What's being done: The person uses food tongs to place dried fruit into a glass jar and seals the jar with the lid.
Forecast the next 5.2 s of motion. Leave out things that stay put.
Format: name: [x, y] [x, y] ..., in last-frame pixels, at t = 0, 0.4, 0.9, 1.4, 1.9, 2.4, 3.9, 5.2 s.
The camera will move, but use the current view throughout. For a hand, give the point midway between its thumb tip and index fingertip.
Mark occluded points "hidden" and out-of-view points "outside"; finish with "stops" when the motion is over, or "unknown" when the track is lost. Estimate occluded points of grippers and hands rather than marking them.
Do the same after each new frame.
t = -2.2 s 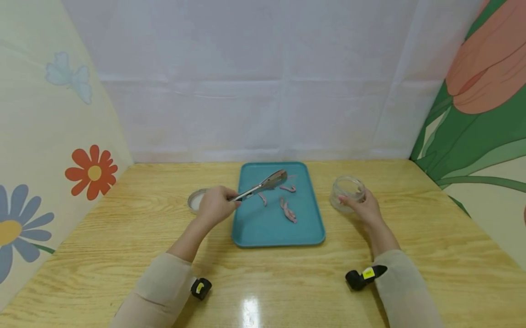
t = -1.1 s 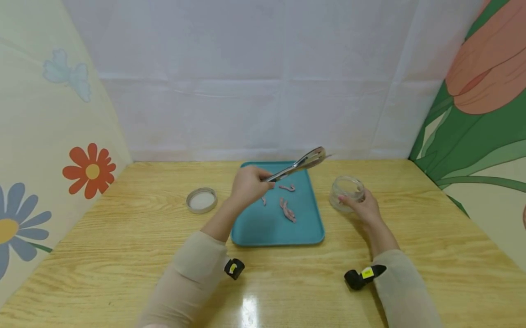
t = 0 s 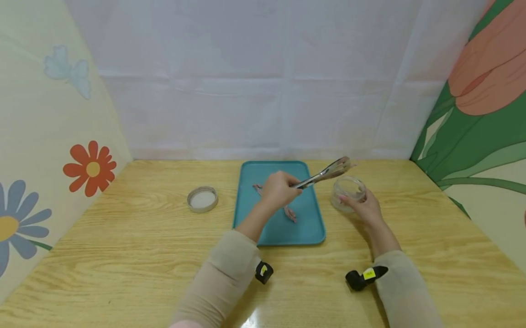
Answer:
metal food tongs: [320, 176] [326, 183] [324, 186] [322, 185] [307, 177] [284, 171] [242, 180] [241, 198]
left hand: [294, 189] [299, 194] [298, 197] [298, 196] [285, 190] [264, 185] [219, 197] [216, 213]

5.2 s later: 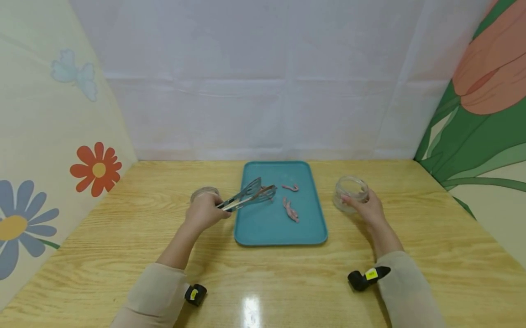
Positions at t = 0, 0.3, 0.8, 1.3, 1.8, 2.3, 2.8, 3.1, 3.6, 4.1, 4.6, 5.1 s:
metal food tongs: [243, 198] [243, 198] [241, 196] [240, 195] [239, 196] [240, 198] [240, 197] [241, 197] [240, 197] [241, 190] [248, 179] [267, 167]
pink dried fruit strip: hidden hidden hidden hidden hidden hidden hidden hidden hidden [259, 180] [270, 165] [292, 153]
left hand: [218, 213] [218, 214] [217, 214] [216, 210] [216, 212] [214, 213] [212, 213] [212, 213] [212, 212] [214, 207] [222, 195] [241, 184]

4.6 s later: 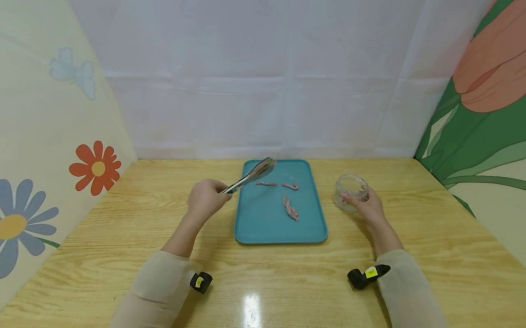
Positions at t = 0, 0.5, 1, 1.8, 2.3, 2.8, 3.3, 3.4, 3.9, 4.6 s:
metal food tongs: [247, 178] [267, 166] [287, 165] [317, 171] [329, 176] [334, 182] [333, 185] [333, 185] [329, 184] [317, 178]
pink dried fruit strip: [270, 164] [292, 151] [314, 150] [344, 156] [354, 164] [359, 171] hidden hidden hidden hidden
left hand: [221, 194] [241, 183] [262, 180] [290, 186] [301, 193] [305, 196] [306, 198] [306, 198] [304, 198] [293, 194]

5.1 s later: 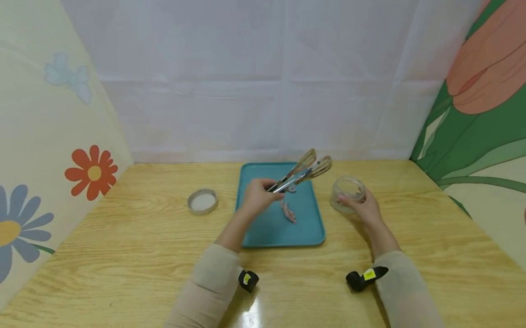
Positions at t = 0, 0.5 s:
metal food tongs: [296, 176] [274, 173]
left hand: [274, 191] [252, 189]

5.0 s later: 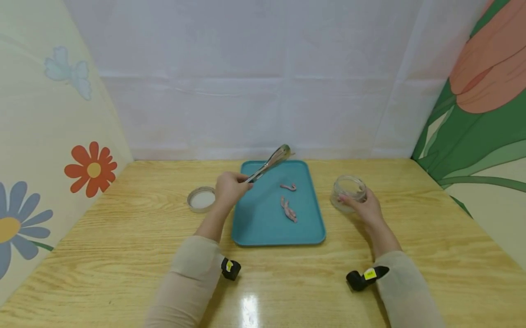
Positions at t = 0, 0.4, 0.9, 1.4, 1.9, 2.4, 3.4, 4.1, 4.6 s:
metal food tongs: [266, 166] [285, 165] [302, 170] [319, 179] [326, 185] [328, 187] [304, 175] [282, 177] [274, 182]
pink dried fruit strip: [288, 153] [308, 151] [327, 156] [347, 165] [350, 182] hidden hidden hidden hidden
left hand: [243, 182] [261, 182] [279, 188] [296, 196] [301, 201] [302, 203] [281, 193] [260, 194] [252, 196]

